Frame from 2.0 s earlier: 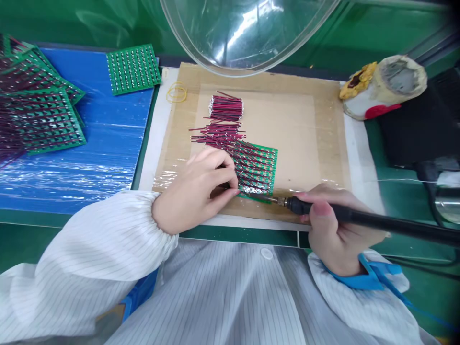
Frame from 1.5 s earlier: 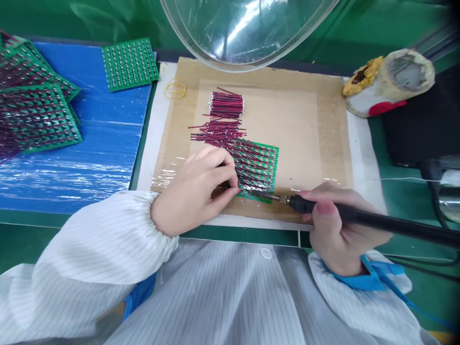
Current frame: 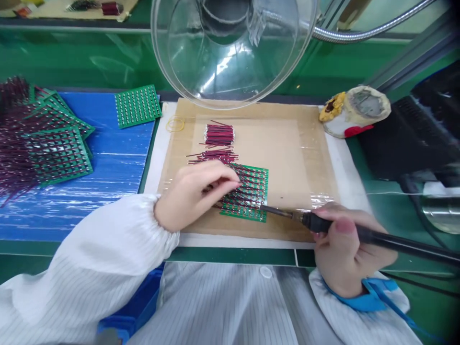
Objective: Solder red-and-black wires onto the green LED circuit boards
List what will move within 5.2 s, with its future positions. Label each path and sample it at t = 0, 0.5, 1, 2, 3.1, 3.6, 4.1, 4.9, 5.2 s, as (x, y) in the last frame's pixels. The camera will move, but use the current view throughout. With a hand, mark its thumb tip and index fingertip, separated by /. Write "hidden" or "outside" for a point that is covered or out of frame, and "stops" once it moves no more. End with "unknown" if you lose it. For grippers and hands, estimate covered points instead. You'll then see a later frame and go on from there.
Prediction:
black soldering iron: (359, 234) (340, 236) (339, 238) (387, 158) (356, 241) (354, 245) (359, 245) (372, 233) (375, 235)
left hand: (235, 184)/(238, 185) (238, 210)/(237, 212) (238, 211)/(239, 214) (228, 150)/(224, 150) (245, 212)/(243, 214) (244, 213)/(243, 214) (245, 212)/(243, 214) (228, 156)/(225, 155) (237, 156)/(233, 157)
right hand: (337, 217)/(320, 217) (311, 221)/(304, 222) (313, 221)/(304, 221) (373, 144)/(395, 118) (323, 221)/(310, 222) (325, 225)/(313, 224) (338, 225)/(321, 223) (361, 216)/(340, 214) (361, 218)/(342, 215)

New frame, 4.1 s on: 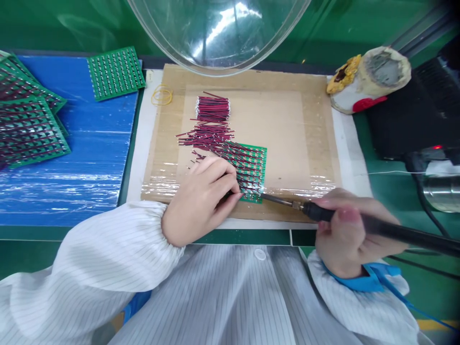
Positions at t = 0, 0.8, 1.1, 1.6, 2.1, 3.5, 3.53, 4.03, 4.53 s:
black soldering iron: (361, 222) (376, 210) (379, 212) (380, 212) (382, 225) (359, 219) (358, 219) (377, 217) (367, 207)
left hand: (240, 193)/(237, 195) (221, 132)/(219, 131) (232, 133)/(227, 134) (223, 129)/(222, 128) (249, 194)/(254, 193) (244, 194)/(243, 197) stops
right hand: (339, 203)/(321, 201) (366, 192)/(342, 192) (365, 195)/(344, 193) (364, 195)/(341, 195) (354, 206)/(332, 207) (324, 205)/(317, 203) (324, 206)/(317, 203) (368, 200)/(340, 205) (351, 189)/(328, 197)

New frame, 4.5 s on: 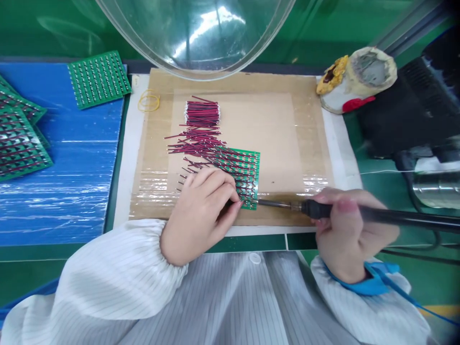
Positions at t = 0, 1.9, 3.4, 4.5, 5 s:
black soldering iron: (358, 213) (394, 177) (376, 207) (363, 229) (357, 229)
left hand: (239, 201)/(235, 204) (206, 116)/(211, 118) (229, 189)/(246, 178) (245, 201)/(244, 206) (245, 202)/(243, 207)
right hand: (342, 195)/(320, 203) (359, 175)/(384, 151) (347, 194)/(335, 184) (320, 212)/(317, 210) (320, 213)/(315, 211)

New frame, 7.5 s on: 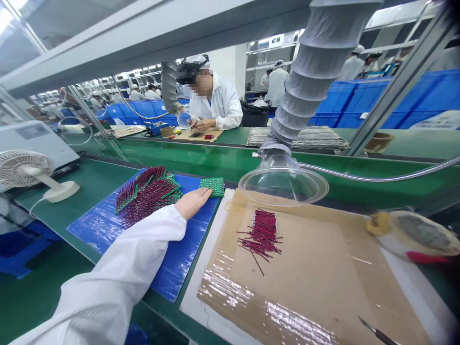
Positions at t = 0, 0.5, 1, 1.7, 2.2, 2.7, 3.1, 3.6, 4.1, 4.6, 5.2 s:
black soldering iron: hidden hidden outside (355, 328) (423, 333) (376, 321) (372, 320) (371, 317) (348, 326) (352, 336) (407, 340)
green LED circuit board: (211, 187) (211, 195) (305, 325) (296, 322) (296, 317) (296, 317) (296, 317) (296, 317) (297, 320) (292, 324) (292, 325)
red-and-black wire: hidden hidden hidden (277, 256) (279, 264) (273, 271) (273, 271) (273, 271) (270, 270) (262, 269) (262, 269)
red-and-black wire: hidden hidden hidden hidden hidden hidden hidden hidden hidden (281, 239) (275, 271)
left hand: (210, 200)/(214, 192) (192, 197)/(201, 190) outside (274, 257)/(277, 260) (275, 265)/(280, 266) (276, 268)/(274, 272) (275, 268)/(273, 271) (275, 269)/(272, 271) (274, 268)/(270, 268) (283, 240)/(280, 240) (274, 274)/(277, 278)

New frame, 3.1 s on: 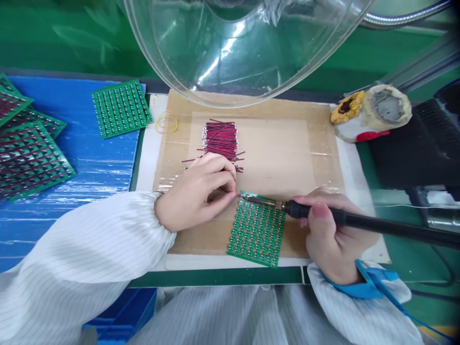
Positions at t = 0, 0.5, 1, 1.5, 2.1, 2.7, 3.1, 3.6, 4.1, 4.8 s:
black soldering iron: (339, 217) (339, 214) (308, 223) (310, 231) (372, 226) (344, 231) (346, 231) (348, 229) outside (396, 220)
red-and-black wire: (233, 196) (232, 195) (230, 196) (220, 198) stops
red-and-black wire: hidden hidden hidden (243, 157) (236, 199) (233, 204) (233, 203) (233, 203) (219, 190) (219, 190)
left hand: (236, 192)/(233, 195) (235, 193)/(232, 195) (234, 192)/(230, 193) (245, 157)/(240, 158) (235, 201)/(237, 202) (237, 201)/(234, 203) (236, 201)/(234, 203) (236, 199)/(232, 203) (231, 143)/(226, 142) (227, 150)/(229, 149)
right hand: (310, 203)/(299, 201) (307, 203)/(299, 199) (272, 218)/(280, 188) (263, 225)/(277, 188) (350, 209)/(329, 204) (312, 215)/(302, 213) (318, 214)/(307, 214) (325, 209)/(310, 210) (407, 164)/(433, 137) (353, 199)/(373, 173)

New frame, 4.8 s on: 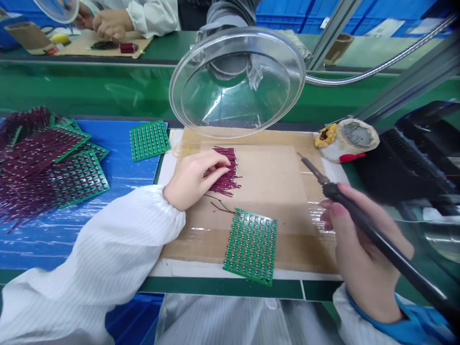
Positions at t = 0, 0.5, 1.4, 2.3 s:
black soldering iron: (365, 225) (347, 224) (334, 240) (330, 239)
red-and-black wire: hidden (232, 177) (237, 215) (236, 214)
left hand: (227, 169)/(229, 169) (228, 177)/(230, 175) (241, 214)/(238, 217) (240, 214)/(237, 217)
right hand: (330, 208)/(343, 186) (316, 211)/(320, 194) (306, 226)/(299, 226) (304, 227)/(298, 225)

